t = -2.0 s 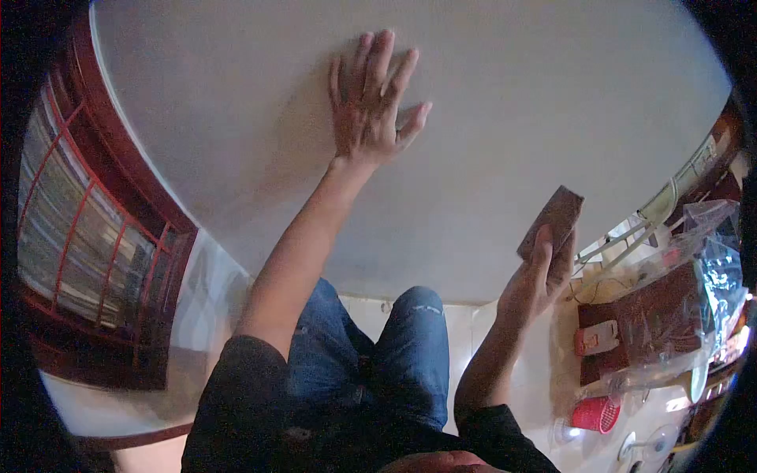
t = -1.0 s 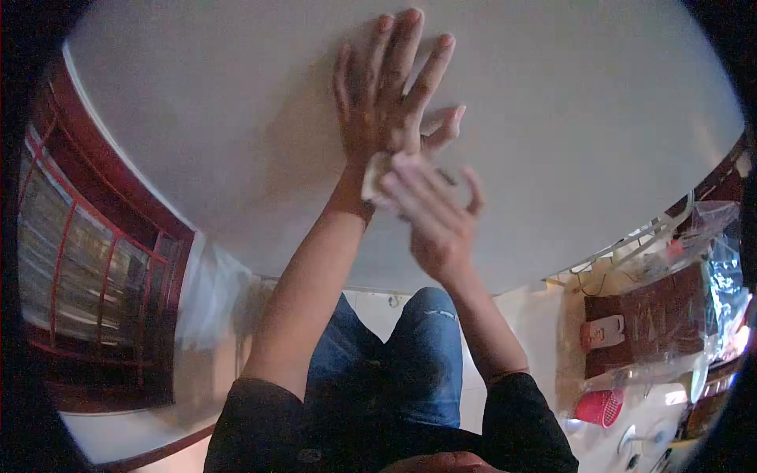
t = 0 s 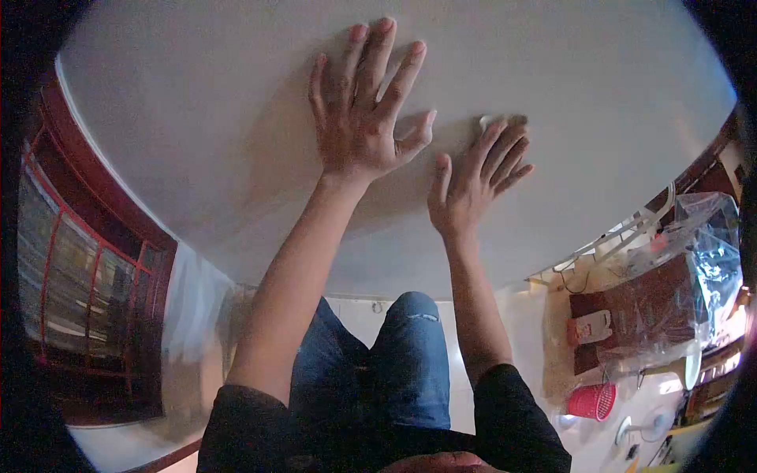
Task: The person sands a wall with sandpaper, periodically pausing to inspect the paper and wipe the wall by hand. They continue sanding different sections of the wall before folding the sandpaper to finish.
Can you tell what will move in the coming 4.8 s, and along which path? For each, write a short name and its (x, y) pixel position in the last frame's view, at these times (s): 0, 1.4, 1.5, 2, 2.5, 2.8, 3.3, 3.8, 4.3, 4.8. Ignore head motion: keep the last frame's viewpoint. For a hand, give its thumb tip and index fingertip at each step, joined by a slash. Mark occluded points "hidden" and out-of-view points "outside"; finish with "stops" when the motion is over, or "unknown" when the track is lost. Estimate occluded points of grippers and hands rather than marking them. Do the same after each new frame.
brown folded sandpaper: (504, 131) (510, 170) (555, 166) (523, 165) (440, 176) (526, 166) (457, 178) (410, 193) (437, 243) (454, 275)
left hand: (430, 110)/(426, 46) (430, 107)/(412, 40) (430, 107)/(412, 40) (430, 105)/(410, 40) (434, 110)/(418, 43) (430, 108)/(414, 41) (432, 109)/(420, 43) (450, 114)/(445, 55) (416, 182)/(415, 136) (423, 300)/(412, 268)
right hand: (457, 152)/(502, 121) (452, 191)/(489, 156) (500, 167)/(546, 148) (453, 174)/(496, 142) (405, 201)/(438, 158) (464, 163)/(512, 141) (400, 199)/(428, 166) (399, 221)/(388, 198) (446, 248)/(445, 245) (477, 286)/(466, 277)

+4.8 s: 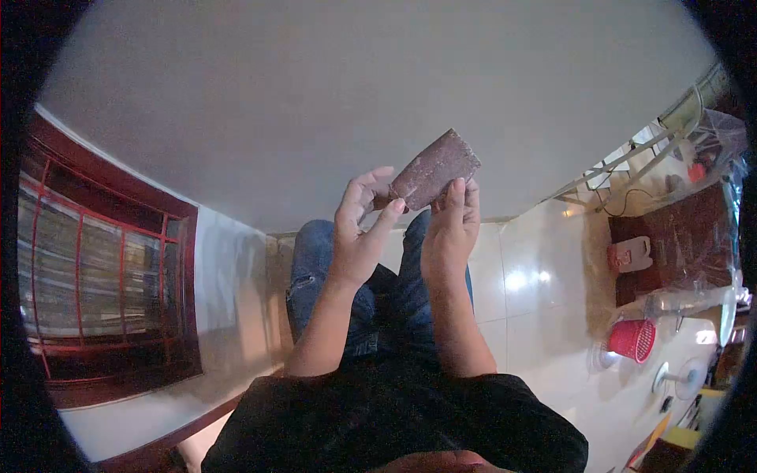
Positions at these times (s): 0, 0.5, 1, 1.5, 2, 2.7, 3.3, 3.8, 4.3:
brown folded sandpaper: (434, 170) (433, 181) (440, 183) (441, 185) (456, 182) outside (466, 11) (545, 21) (438, 80)
left hand: (401, 201)/(388, 168) (393, 213)/(360, 163) (409, 217)/(365, 165) (406, 221)/(365, 169) (422, 212)/(389, 148) (378, 22)/outside stops
right hand: (463, 180)/(452, 172) (458, 188)/(451, 185) (472, 191)/(462, 186) (468, 193)/(460, 189) (477, 186)/(460, 176) outside (425, 54)/(443, 6) (457, 41)/(508, 16) (424, 105)/(452, 65)

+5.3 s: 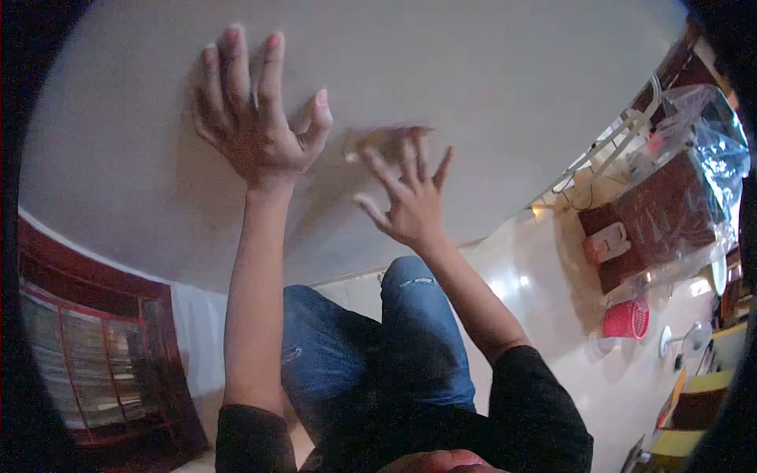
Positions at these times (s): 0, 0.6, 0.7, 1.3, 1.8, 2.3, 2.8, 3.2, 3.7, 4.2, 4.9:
brown folded sandpaper: (390, 144) (532, 38) (465, 35) (397, 99) (388, 235) (390, 274) (392, 275) (394, 275) (397, 272) (394, 273) (393, 267)
left hand: (325, 89)/(286, 31) (304, 90)/(281, 37) (304, 89)/(281, 37) (292, 92)/(287, 45) (375, 257)/(361, 225) (365, 304)/(360, 277) (382, 308)/(384, 283) (388, 306)/(386, 286) (393, 305)/(392, 276) (388, 300)/(393, 282) (387, 292)/(389, 269)
right hand: (373, 180)/(397, 131) (430, 77)/(473, 36) (400, 102)/(437, 49) (392, 136)/(395, 122) (416, 226)/(407, 221) (420, 250)/(421, 240) (420, 252)/(419, 242) (423, 250)/(417, 241) (426, 250)/(420, 240) (419, 247)/(418, 238) (410, 249)/(409, 237)

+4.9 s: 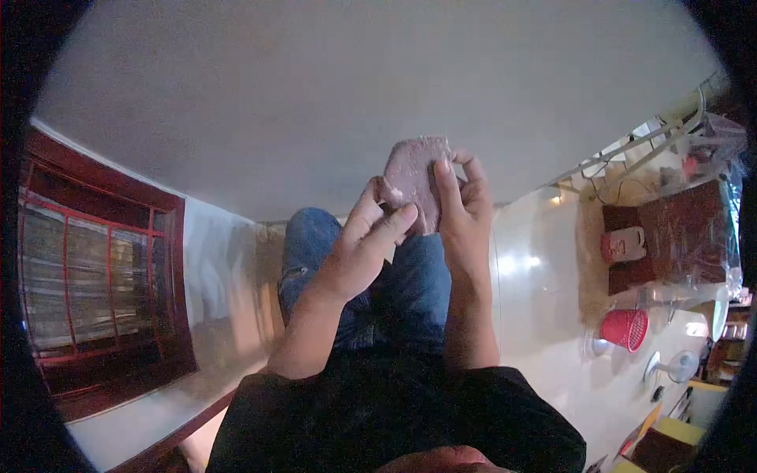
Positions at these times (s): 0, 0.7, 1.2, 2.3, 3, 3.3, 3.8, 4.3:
brown folded sandpaper: (416, 182) outside (351, 38) (440, 7) (425, 32) (455, 13) (476, 26) (495, 51)
left hand: (407, 203)/(413, 184) outside outside outside outside outside outside outside
right hand: (437, 167)/(437, 158) (474, 13)/outside (378, 51)/(333, 31) (408, 48)/outside (396, 77)/(427, 21) (389, 63)/(441, 3) (417, 68)/(468, 18) (456, 67)/(503, 47)

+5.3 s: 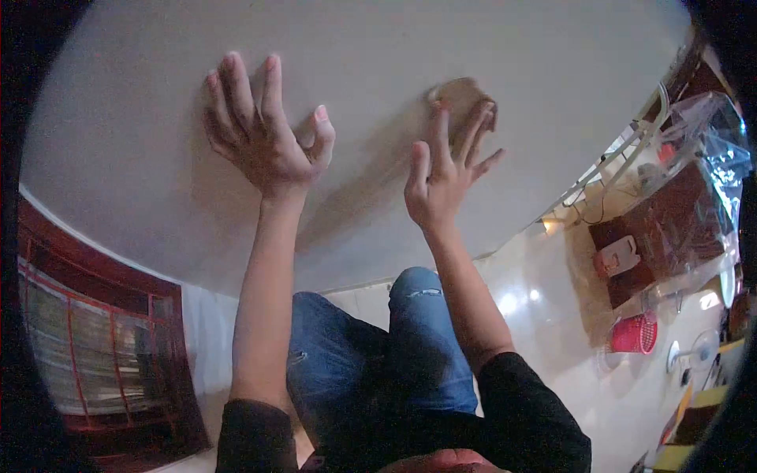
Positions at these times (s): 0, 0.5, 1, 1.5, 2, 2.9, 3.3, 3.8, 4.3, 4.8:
brown folded sandpaper: (464, 103) (384, 149) (405, 128) (426, 123) (427, 122) (400, 133) (410, 129) (491, 102) (408, 131) (524, 119)
right hand: (398, 155)/(412, 115) (373, 198)/(401, 140) (359, 200)/(367, 146) (376, 174)/(420, 125) (373, 181)/(389, 131) (358, 192)/(386, 136) (373, 183)/(398, 130) (412, 140)/(472, 103) (378, 188)/(402, 135) (428, 149)/(472, 115)

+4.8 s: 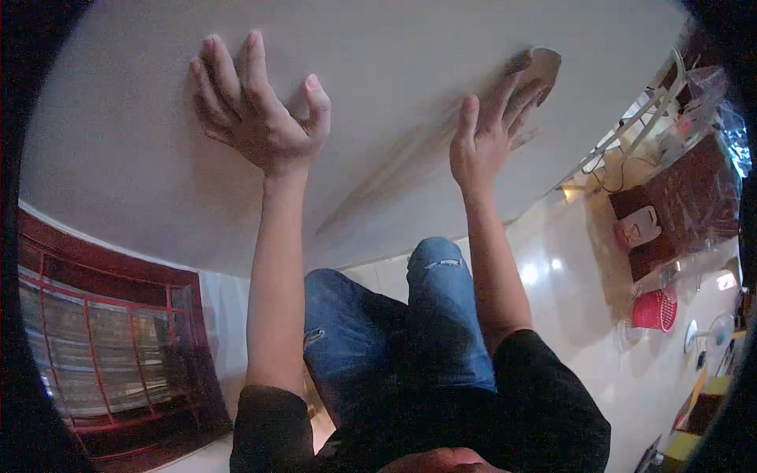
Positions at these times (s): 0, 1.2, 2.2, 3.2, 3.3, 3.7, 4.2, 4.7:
brown folded sandpaper: (536, 73) (446, 76) (487, 49) (516, 56) (496, 58) (421, 58) (405, 65) (381, 91)
right hand: (435, 109)/(480, 71) (393, 146)/(420, 90) (408, 110)/(470, 61) (437, 100)/(485, 67) (416, 113)/(463, 72) (382, 138)/(415, 78) (392, 99)/(392, 65) (385, 118)/(358, 92)

